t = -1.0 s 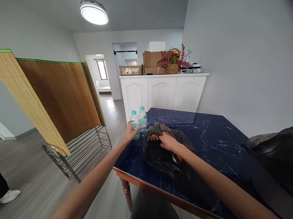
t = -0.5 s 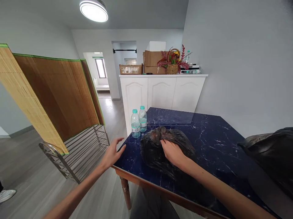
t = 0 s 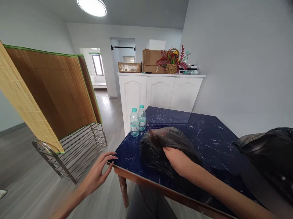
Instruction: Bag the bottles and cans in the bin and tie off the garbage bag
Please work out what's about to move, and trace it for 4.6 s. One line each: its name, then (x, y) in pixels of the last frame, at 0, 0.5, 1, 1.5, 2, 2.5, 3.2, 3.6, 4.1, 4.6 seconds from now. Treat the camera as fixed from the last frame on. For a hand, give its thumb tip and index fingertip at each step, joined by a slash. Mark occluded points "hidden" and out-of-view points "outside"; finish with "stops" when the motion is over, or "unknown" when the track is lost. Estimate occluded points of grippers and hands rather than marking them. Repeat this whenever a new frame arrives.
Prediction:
orange soda can: (153, 135) (153, 135) (153, 135) (165, 148) (158, 162) (126, 134) (131, 132) (142, 133) stops
orange soda can: (177, 155) (177, 155) (177, 155) (177, 155) (177, 155) (177, 155) (183, 156) (186, 156) (176, 164) (125, 147)
black plastic bag: (169, 152) (172, 155) (170, 153) (177, 159) (180, 163) (177, 155) (178, 158) (183, 165) (188, 164) (182, 162)
left hand: (112, 164)/(117, 158) (124, 172)/(131, 169) (128, 173)/(135, 171) (136, 175)/(142, 172) (164, 170)/(158, 156) (131, 138)/(124, 132) (135, 132)/(128, 129) (139, 135)/(130, 129) (180, 184)/(168, 154) (130, 159)/(127, 149)
right hand: (176, 161)/(162, 151) (170, 136)/(173, 140) (157, 138)/(156, 132) (168, 155)/(168, 144) (163, 178)/(159, 158) (175, 147)/(171, 144) (187, 155)/(183, 155) (186, 161)/(184, 151) (180, 167)/(169, 147) (184, 148)/(175, 138)

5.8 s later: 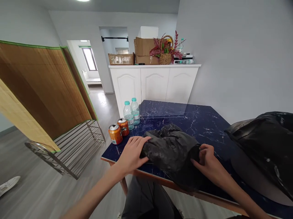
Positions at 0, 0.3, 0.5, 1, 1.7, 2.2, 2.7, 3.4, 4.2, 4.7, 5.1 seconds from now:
black plastic bag: (173, 154) (167, 144) (158, 131) (169, 118) (174, 158) (179, 153) (171, 154) (169, 153) (173, 145) (170, 145) (181, 160)
left hand: (146, 155)/(151, 141) (136, 114)/(141, 108) (135, 105)/(136, 100) (115, 101)/(124, 86) (130, 165)/(144, 140) (166, 150)/(166, 139) (180, 207)/(189, 169) (144, 127)/(150, 130) (169, 140)/(168, 132) (153, 136)/(155, 131) (176, 179)/(183, 165)
right hand: (192, 157)/(198, 151) (206, 124)/(213, 119) (182, 143)/(192, 128) (218, 119)/(207, 94) (209, 190)/(189, 167) (172, 132)/(172, 125) (185, 139)/(187, 138) (193, 161)/(193, 169) (180, 147)/(179, 139) (196, 147)/(196, 139) (202, 167)/(194, 154)

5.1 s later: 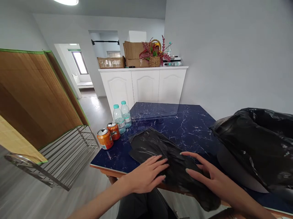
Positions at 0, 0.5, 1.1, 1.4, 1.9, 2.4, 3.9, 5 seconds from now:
black plastic bag: (169, 161) (157, 159) (152, 156) (150, 160) (155, 156) (150, 155) (162, 147) (204, 130)
left hand: (165, 181)/(171, 167) (164, 209)/(166, 187) (148, 180)/(157, 173) (136, 156)/(135, 165) (151, 159)/(154, 147) (145, 158)/(148, 148) (106, 130)/(119, 144) (124, 140)/(129, 157)
right hand: (187, 167)/(181, 155) (149, 138)/(149, 134) (155, 167)/(148, 150) (164, 162)/(164, 167) (158, 149)/(155, 142) (147, 160)/(146, 148) (170, 135)/(171, 132) (183, 126)/(188, 124)

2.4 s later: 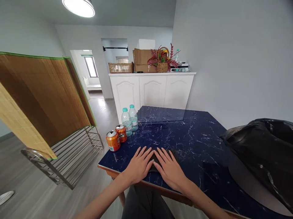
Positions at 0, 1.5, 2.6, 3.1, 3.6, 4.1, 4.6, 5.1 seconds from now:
black plastic bag: (158, 159) (169, 151) (212, 136) (231, 139) stops
mauve plastic waste bin: (261, 170) (261, 170) (261, 170) (261, 170) (220, 156) (179, 141) stops
black garbage bag liner: (263, 151) (263, 151) (263, 151) (263, 151) (222, 140) (182, 129) (184, 130) (184, 130)
left hand: (154, 163)/(156, 152) (118, 131)/(129, 146) (133, 142)/(137, 160) (135, 141)/(138, 157) (136, 141)/(139, 156) (136, 143)/(139, 158) (136, 145)/(138, 160) (125, 128)/(136, 147)
right hand: (156, 165)/(155, 152) (180, 140)/(180, 138) (193, 133)/(198, 130) (203, 148)/(198, 134) unknown

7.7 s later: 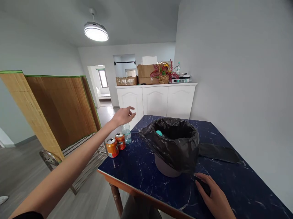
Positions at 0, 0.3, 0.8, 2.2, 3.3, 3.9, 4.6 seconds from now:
clear water bottle with teal cap: (127, 132) (126, 132) (141, 101) hidden hidden hidden hidden
orange soda can: (120, 142) (120, 142) (120, 142) (131, 108) (172, 135) stops
orange soda can: (112, 148) (112, 148) (112, 148) (112, 148) (115, 148) (167, 115) (171, 132)
left hand: (134, 114)/(134, 109) (129, 122)/(127, 117) (138, 95)/(137, 89) (131, 111)/(126, 102) (117, 145)/(117, 138) (166, 119)/(171, 99) (170, 130)/(173, 116)

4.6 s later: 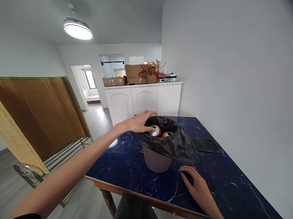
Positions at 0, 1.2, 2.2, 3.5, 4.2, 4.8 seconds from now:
black garbage bag liner: (164, 138) (160, 136) (160, 120) (164, 134) (159, 125) (160, 120)
left hand: (155, 130)/(158, 116) (139, 130)/(138, 124) (131, 108)/(127, 102) (139, 135)/(143, 129) (142, 103)/(145, 105) (155, 119)/(157, 118)
right hand: (182, 173)/(179, 170) (175, 129)/(178, 126) (185, 107)/(191, 99) (180, 154)/(179, 137) (179, 98)/(175, 103) (143, 119)/(145, 118)

